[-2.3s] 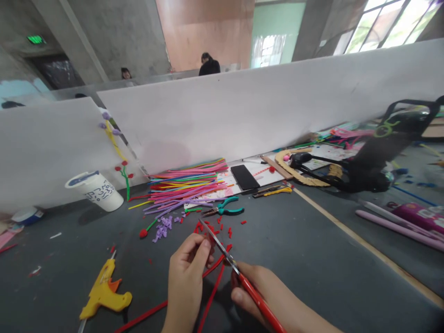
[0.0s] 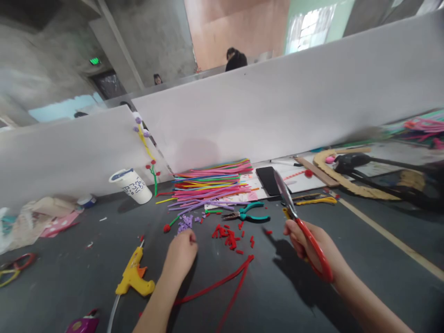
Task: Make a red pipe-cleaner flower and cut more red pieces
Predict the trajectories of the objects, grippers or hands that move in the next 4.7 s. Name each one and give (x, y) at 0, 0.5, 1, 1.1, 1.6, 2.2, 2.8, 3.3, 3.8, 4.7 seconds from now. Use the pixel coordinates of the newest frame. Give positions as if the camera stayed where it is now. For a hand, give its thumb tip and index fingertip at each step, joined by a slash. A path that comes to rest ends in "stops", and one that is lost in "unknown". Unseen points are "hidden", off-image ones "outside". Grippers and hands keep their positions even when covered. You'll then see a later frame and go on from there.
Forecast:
red-handled scissors: (297, 221) (297, 220) (301, 216) (300, 217) (277, 221) (262, 224) (259, 236) (256, 241) (255, 243) (251, 248)
long red pipe cleaners: (225, 285) (225, 285) (225, 285) (225, 285) (239, 280) (232, 271) (232, 274) (235, 293) (230, 294) (229, 299)
left hand: (194, 246)/(200, 243) (144, 228)/(142, 225) (156, 216)/(156, 215) (188, 223)/(189, 222) (234, 269)/(232, 256) (225, 271)/(230, 274) (242, 267)/(241, 268) (247, 265)/(252, 271) (246, 264)/(249, 274) (246, 268)/(247, 286)
right hand: (284, 220)/(287, 236) (283, 219)/(285, 236) (288, 213)/(288, 230) (289, 214)/(288, 230) (279, 230)/(275, 226) (255, 236)/(260, 234) (244, 247)/(250, 246) (242, 255)/(250, 259) (241, 257)/(248, 259) (238, 263)/(248, 263)

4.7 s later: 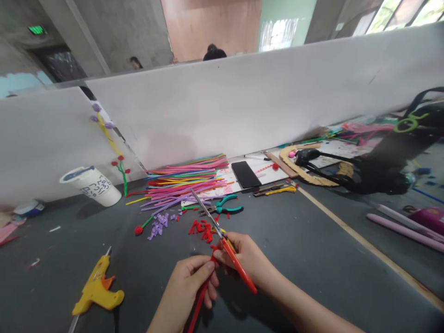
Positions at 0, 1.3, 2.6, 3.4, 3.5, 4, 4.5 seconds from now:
red-handled scissors: (223, 240) (246, 265) (231, 257) (217, 236) (215, 234) (218, 233) (221, 232)
long red pipe cleaners: (202, 293) (175, 284) (176, 278) (186, 284) (186, 288) (188, 291) (185, 285)
left hand: (219, 260)/(220, 277) (195, 245)/(198, 254) (202, 239)/(205, 246) (212, 247)/(213, 260) (213, 251)/(212, 269) (212, 253)/(213, 267) (204, 248)/(206, 258)
right hand: (211, 257)/(221, 255) (239, 279)/(251, 277) (222, 268)/(244, 276) unknown

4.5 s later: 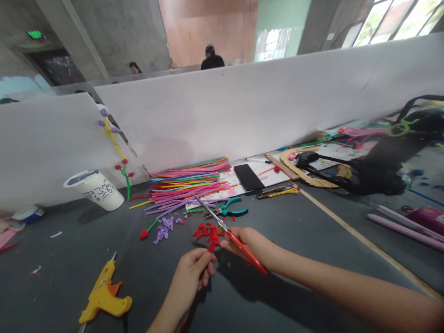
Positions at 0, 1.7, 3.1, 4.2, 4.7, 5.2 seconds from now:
red-handled scissors: (230, 234) hidden (230, 235) (243, 267) (239, 261) (232, 251)
long red pipe cleaners: (197, 289) (188, 284) (198, 288) (188, 287) (185, 283) (188, 287)
left hand: (214, 250)/(215, 260) (210, 245)/(211, 249) (217, 255)/(219, 265) (208, 243)/(209, 256) (206, 238)/(209, 248) (208, 243)/(210, 247)

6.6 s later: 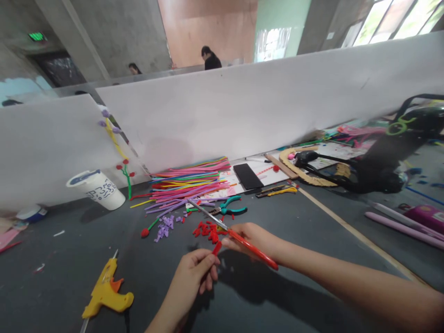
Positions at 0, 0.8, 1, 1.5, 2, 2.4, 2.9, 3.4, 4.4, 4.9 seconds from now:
red-handled scissors: (230, 233) (241, 264) (241, 263) (238, 260) (233, 250) (225, 234) (230, 232) (244, 259) (240, 262) (234, 251)
long red pipe cleaners: (199, 285) (188, 284) (189, 283) (187, 283) (189, 286) (198, 289) (203, 291) (185, 287) (188, 283) (189, 283)
left hand: (218, 254)/(219, 264) (207, 241)/(210, 252) (208, 241)/(211, 250) (206, 238)/(209, 249) (208, 243)/(211, 247) (221, 251)/(220, 266) (224, 260)/(228, 272) (201, 241)/(204, 249) (207, 239)/(208, 251) (208, 236)/(212, 245)
right hand: (226, 247)/(237, 250) (235, 274)/(249, 287) (236, 273)/(251, 284) (230, 268)/(248, 280) (229, 254)/(248, 273) (220, 250)/(225, 255) (229, 253)/(232, 254) (237, 268)/(253, 277) (234, 273)/(249, 283) (227, 257)/(247, 273)

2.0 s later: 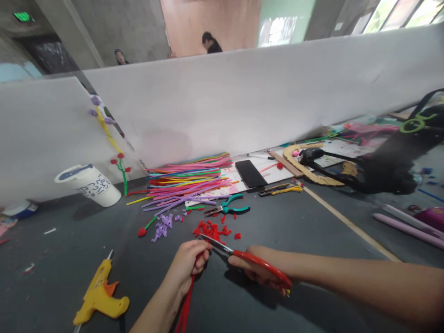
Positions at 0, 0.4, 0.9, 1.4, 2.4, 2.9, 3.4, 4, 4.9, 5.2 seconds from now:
red-handled scissors: (236, 253) (228, 237) (234, 235) (249, 264) (244, 267) (237, 254) (229, 239) (227, 239) (247, 272) (245, 269)
long red pipe cleaners: (189, 292) (199, 298) (205, 301) (184, 296) (188, 291) (188, 290) (202, 297) (202, 306) (190, 298) (188, 295)
left hand: (209, 245)/(212, 249) (224, 257)/(223, 271) (228, 267)/(231, 279) (203, 245)/(205, 253) (209, 242)/(210, 254) (209, 238)/(213, 248) (229, 259)/(227, 276) (227, 262)/(226, 277) (211, 244)/(212, 263) (210, 242)/(209, 263)
right hand: (231, 258)/(252, 279) (222, 254)/(228, 260) (233, 258)/(237, 260) (242, 275)/(257, 283) (238, 280)/(253, 290) (229, 260)/(252, 279) (226, 255)/(229, 262) (228, 257)/(230, 261) (242, 287)/(256, 294) (239, 282)/(255, 292)

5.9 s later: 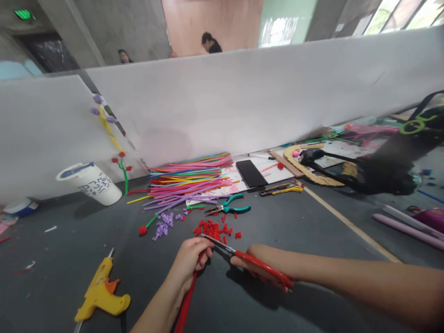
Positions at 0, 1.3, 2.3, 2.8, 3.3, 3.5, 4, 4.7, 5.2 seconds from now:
red-handled scissors: (238, 253) (236, 247) (247, 270) (242, 262) (235, 250) (237, 239) (224, 241) (241, 246) (243, 265)
long red pipe cleaners: (190, 290) (212, 297) (189, 294) (187, 291) (190, 288) (189, 291) (203, 296) (188, 294) (186, 291)
left hand: (211, 242)/(214, 247) (233, 274)/(234, 285) (207, 245)/(211, 259) (209, 239)/(209, 256) (209, 239)/(212, 244) (214, 242)/(216, 249) (229, 263)/(227, 283) (210, 245)/(213, 252) (207, 241)/(209, 260)
right hand: (229, 260)/(255, 276) (242, 267)/(239, 267) (242, 284)/(257, 293) (235, 274)/(256, 284) (227, 257)/(251, 272) (229, 250)/(244, 262) (230, 262)/(232, 262) (233, 259)/(247, 264) (238, 278)/(255, 287)

